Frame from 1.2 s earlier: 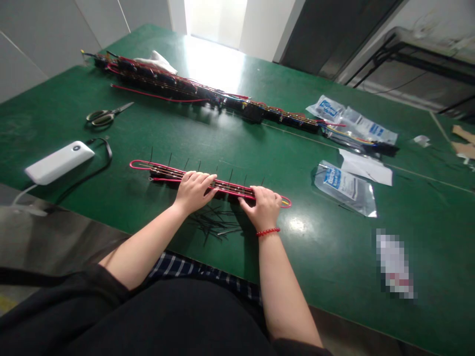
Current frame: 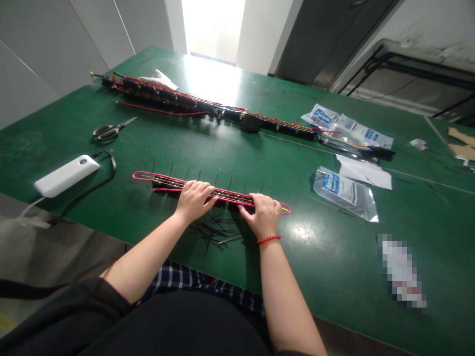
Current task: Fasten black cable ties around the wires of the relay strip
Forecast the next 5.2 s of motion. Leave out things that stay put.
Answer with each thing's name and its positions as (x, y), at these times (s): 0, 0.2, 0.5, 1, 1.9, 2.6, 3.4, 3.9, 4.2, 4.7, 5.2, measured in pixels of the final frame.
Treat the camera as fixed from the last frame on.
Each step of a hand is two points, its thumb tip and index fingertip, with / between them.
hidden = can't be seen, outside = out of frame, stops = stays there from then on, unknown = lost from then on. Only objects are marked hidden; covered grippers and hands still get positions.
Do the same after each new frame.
black cable tie: hidden hidden hidden hidden hidden hidden hidden hidden (215, 220) (223, 211) (222, 217)
right hand: (241, 204)/(249, 196) (241, 204)/(249, 196) (241, 204)/(250, 196) (241, 204)/(249, 196) (241, 204)/(247, 195) (241, 204)/(247, 196) (232, 213)/(224, 211) (219, 220)/(214, 223) (220, 219)/(215, 222) (229, 212)/(225, 205) (228, 213)/(229, 207)

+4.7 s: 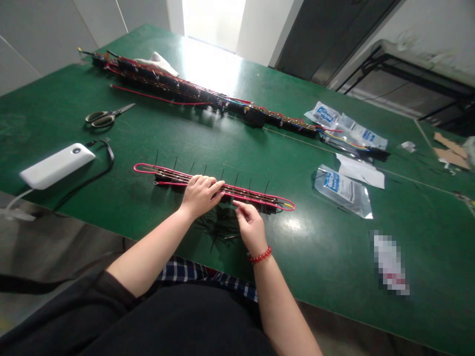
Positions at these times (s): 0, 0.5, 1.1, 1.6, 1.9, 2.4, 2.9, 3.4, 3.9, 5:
black cable tie: (231, 208) (231, 214) (229, 215) (236, 216) (246, 230) (240, 224) (244, 217) (245, 216) (256, 218) (268, 218)
right hand: (237, 209)/(232, 201) (237, 210)/(238, 204) (238, 213)/(238, 211) (248, 211)/(248, 211) (253, 226)/(252, 227) (246, 225)/(243, 226) (242, 218)/(245, 215) (246, 217)/(251, 212) (255, 220)/(260, 213) (273, 212)/(276, 211)

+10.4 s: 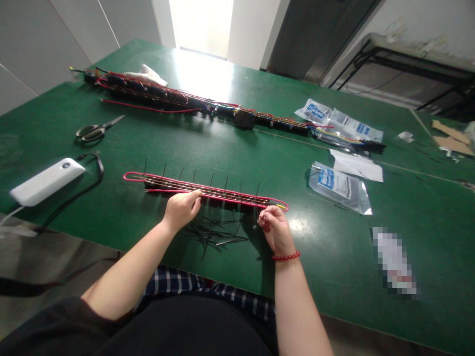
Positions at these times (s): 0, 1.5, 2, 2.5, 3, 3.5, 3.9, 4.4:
black cable tie: (258, 222) (257, 199) (237, 183) (235, 186) (231, 191) hidden hidden hidden
right hand: (264, 213)/(268, 212) (258, 198)/(266, 197) (237, 178)/(244, 179) (235, 184)/(237, 184) (233, 188)/(231, 189) stops

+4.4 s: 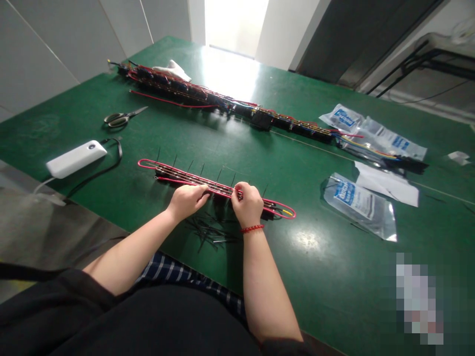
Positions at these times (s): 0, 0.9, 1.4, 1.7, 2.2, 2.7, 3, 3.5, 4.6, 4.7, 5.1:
left hand: (207, 194)/(208, 188) (206, 192)/(208, 187) (211, 202)/(213, 198) (221, 203)/(227, 203) (223, 203)/(226, 202) (227, 200)/(228, 200) (230, 199)/(230, 199) stops

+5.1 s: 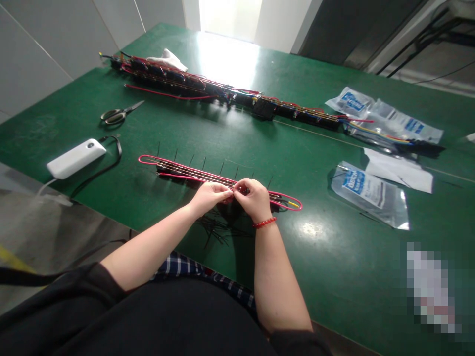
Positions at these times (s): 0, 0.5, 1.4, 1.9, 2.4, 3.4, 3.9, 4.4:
left hand: (235, 192)/(233, 195) (235, 192)/(233, 194) (235, 192)/(233, 195) (235, 191)/(234, 194) (234, 192)/(232, 193) (230, 190)/(229, 190) (226, 194)/(229, 196) (224, 195)/(228, 196)

